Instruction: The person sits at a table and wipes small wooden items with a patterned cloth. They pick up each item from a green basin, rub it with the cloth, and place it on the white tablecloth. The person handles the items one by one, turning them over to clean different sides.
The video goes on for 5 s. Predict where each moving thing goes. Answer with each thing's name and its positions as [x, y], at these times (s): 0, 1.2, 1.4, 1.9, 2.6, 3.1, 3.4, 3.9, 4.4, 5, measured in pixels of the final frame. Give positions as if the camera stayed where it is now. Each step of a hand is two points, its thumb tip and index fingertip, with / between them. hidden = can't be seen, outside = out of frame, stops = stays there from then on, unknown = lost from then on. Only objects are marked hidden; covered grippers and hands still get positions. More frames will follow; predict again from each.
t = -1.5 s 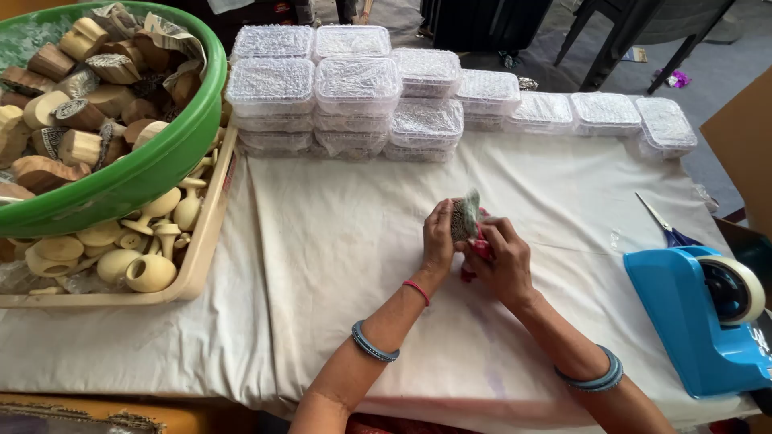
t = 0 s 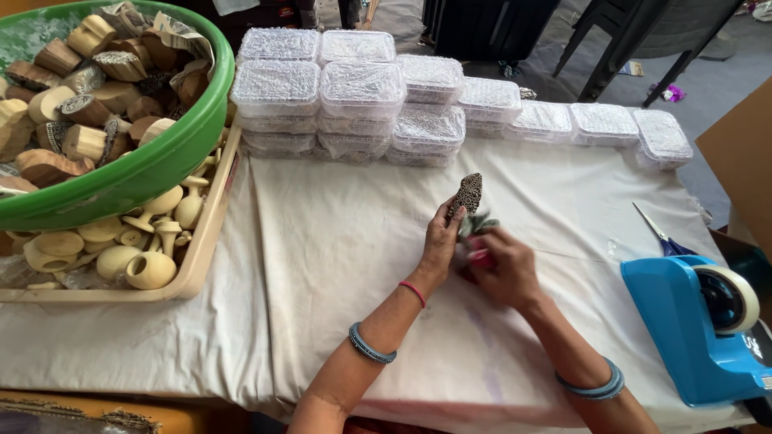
carved wooden printing block: [466, 197] [475, 220] [469, 217] [460, 230] [462, 227] [457, 228] [454, 229] [464, 232] stops
red and green patterned cloth: [478, 244] [499, 226] [518, 231] [497, 247] [474, 254] [490, 255] [507, 256] [494, 224] [483, 230] [497, 233]
left hand: [463, 207]/[465, 196] [485, 228]/[474, 211] [464, 206]/[458, 209] [439, 198]/[465, 205] [442, 202]/[472, 212] [438, 195]/[463, 208] [431, 195]/[462, 209] [444, 199]/[475, 211] [444, 201]/[479, 218] [461, 204]/[471, 214]
right hand: [476, 263]/[474, 242] [502, 244]/[500, 213] [529, 222]/[527, 208] [512, 232]/[511, 217] [470, 260]/[475, 237] [491, 244]/[494, 229] [508, 289]/[483, 247] [491, 238]/[495, 210] [477, 251]/[481, 225] [504, 231]/[503, 212]

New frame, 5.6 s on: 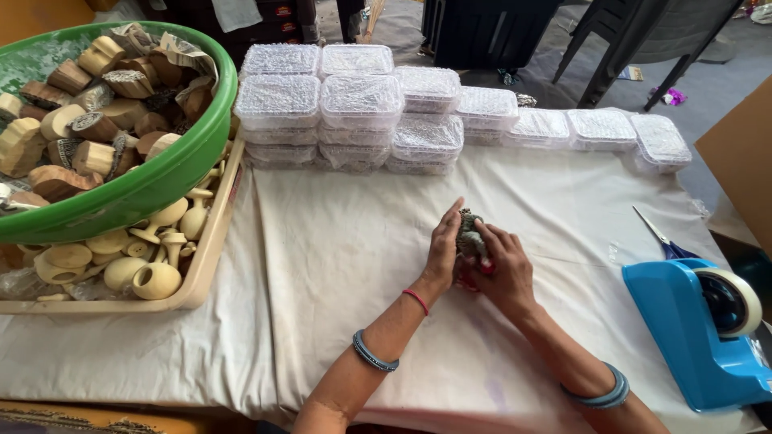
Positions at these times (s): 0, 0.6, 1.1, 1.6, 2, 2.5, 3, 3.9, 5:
carved wooden printing block: [464, 229] [474, 229] [468, 214] [476, 215] [471, 219] [488, 232] [463, 216] [488, 245] [481, 242]
red and green patterned cloth: [475, 250] [492, 231] [502, 234] [496, 244] [512, 248] [513, 238] [486, 259] [512, 236] [500, 240]
left hand: [454, 212]/[462, 199] [479, 228]/[485, 211] [471, 227]/[467, 215] [472, 220]/[478, 210] [469, 220]/[467, 206] [501, 254]/[494, 215] [466, 221]/[459, 200] [501, 262]/[494, 217] [485, 247]/[486, 225]
right hand: [468, 263]/[479, 222] [492, 250]/[500, 215] [493, 248]/[504, 215] [482, 243]/[489, 239] [501, 238]/[510, 226] [511, 231]/[515, 211] [483, 271]/[478, 249] [506, 247]/[513, 224] [490, 253]/[502, 225]

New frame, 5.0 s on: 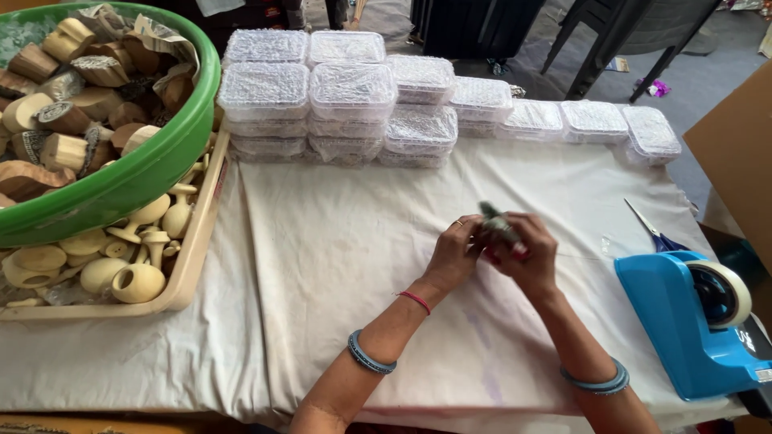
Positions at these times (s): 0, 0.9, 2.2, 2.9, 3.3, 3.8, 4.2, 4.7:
carved wooden printing block: [479, 235] [453, 238] [467, 247] [463, 232] [454, 232] [454, 235] [465, 227] [489, 224]
red and green patterned cloth: [499, 233] [505, 238] [495, 236] [499, 236] [473, 252] [477, 235] [488, 242] [525, 228]
left hand: [483, 239]/[484, 218] [445, 214]/[451, 197] [463, 212]/[484, 220] [458, 207]/[476, 208] [443, 208]/[466, 209] [445, 209]/[467, 214] [450, 210]/[471, 202] [490, 243]/[484, 218]
right hand: [488, 246]/[501, 218] [496, 241]/[502, 220] [489, 246]/[496, 223] [498, 232]/[502, 214] [463, 269]/[467, 241] [465, 265]/[477, 217] [467, 257]/[482, 225] [520, 219]/[524, 210]

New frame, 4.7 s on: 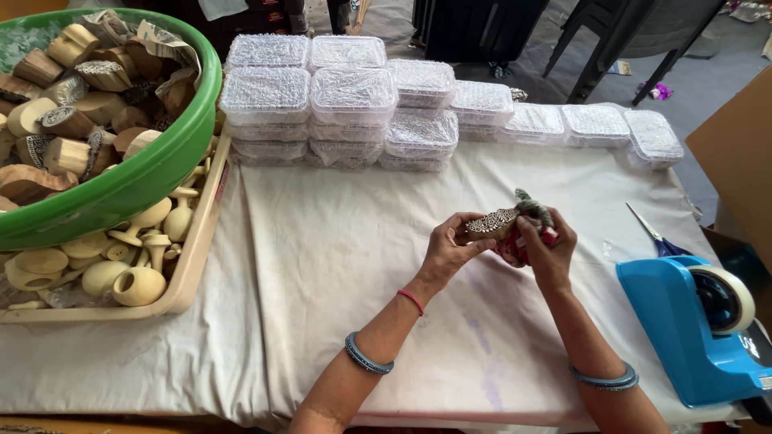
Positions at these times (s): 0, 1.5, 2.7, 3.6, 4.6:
carved wooden printing block: [490, 224] [470, 214] [468, 223] [462, 225] [473, 241]
red and green patterned cloth: [526, 228] [496, 242] [472, 252] [480, 254] [495, 229]
left hand: [492, 243]/[485, 218] [482, 227]/[465, 219] [451, 210]/[473, 205] [447, 208]/[470, 220] [493, 250]/[483, 232]
right hand: [521, 218]/[525, 210] [492, 248]/[489, 222] [473, 276]/[458, 254] [477, 271]/[473, 245] [492, 252]/[486, 227]

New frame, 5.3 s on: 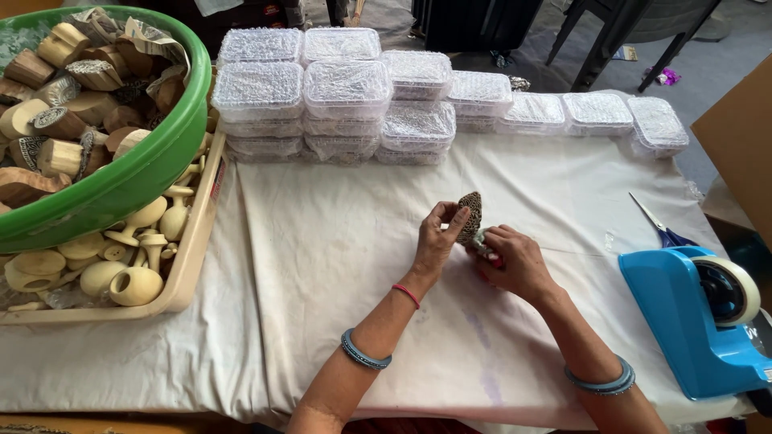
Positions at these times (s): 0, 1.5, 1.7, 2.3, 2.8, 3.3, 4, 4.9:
carved wooden printing block: [469, 216] [461, 229] [463, 222] [464, 221] [464, 228] [472, 223] [464, 233] [472, 225]
red and green patterned cloth: [484, 248] [480, 221] [475, 228] [472, 234] [484, 228] [519, 217] [492, 219] [498, 239]
left hand: [468, 210]/[464, 211] [449, 202]/[471, 199] [446, 202]/[468, 196] [448, 204]/[474, 203] [448, 203]/[477, 200] [474, 242]/[465, 195] [469, 236]/[462, 218] [462, 209]/[474, 217]
right hand: [481, 261]/[485, 251] [477, 247]/[472, 221] [478, 262]/[463, 248] [469, 266]/[457, 254] [479, 249]/[474, 229] [518, 226]/[515, 210] [490, 244]/[481, 221] [486, 236]/[489, 202]

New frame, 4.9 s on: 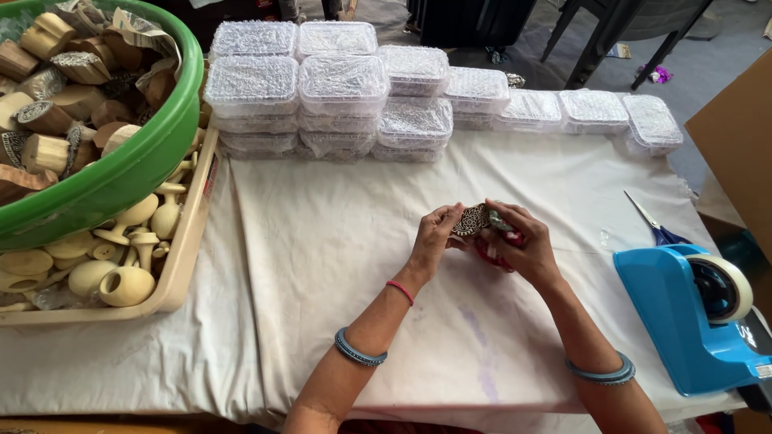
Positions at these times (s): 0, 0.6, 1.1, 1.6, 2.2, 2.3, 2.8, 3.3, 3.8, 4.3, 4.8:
carved wooden printing block: [470, 222] [478, 210] [484, 220] [476, 206] [468, 204] [471, 208] [473, 215] [470, 210] [477, 215] [484, 220] [484, 226]
red and green patterned cloth: [497, 236] [521, 213] [515, 220] [494, 230] [481, 233] [483, 233] [506, 230] [497, 226] [522, 234] [516, 237] [602, 283]
left hand: [460, 206]/[472, 215] [471, 213]/[471, 197] [480, 224]/[485, 204] [471, 214]/[475, 194] [478, 222]/[463, 187] [476, 217]/[465, 191] [482, 225]/[470, 205] [477, 228]/[467, 191] [474, 230]/[472, 196] [480, 234]/[479, 202] [485, 236]/[471, 215]
right hand: [485, 234]/[488, 199] [527, 210]/[533, 190] [526, 207]/[522, 193] [482, 227]/[492, 208] [464, 248]/[482, 196] [471, 243]/[487, 197] [500, 220]/[503, 201] [500, 222]/[503, 203] [535, 214]/[536, 195] [522, 234]/[513, 215] [571, 281]/[589, 240]

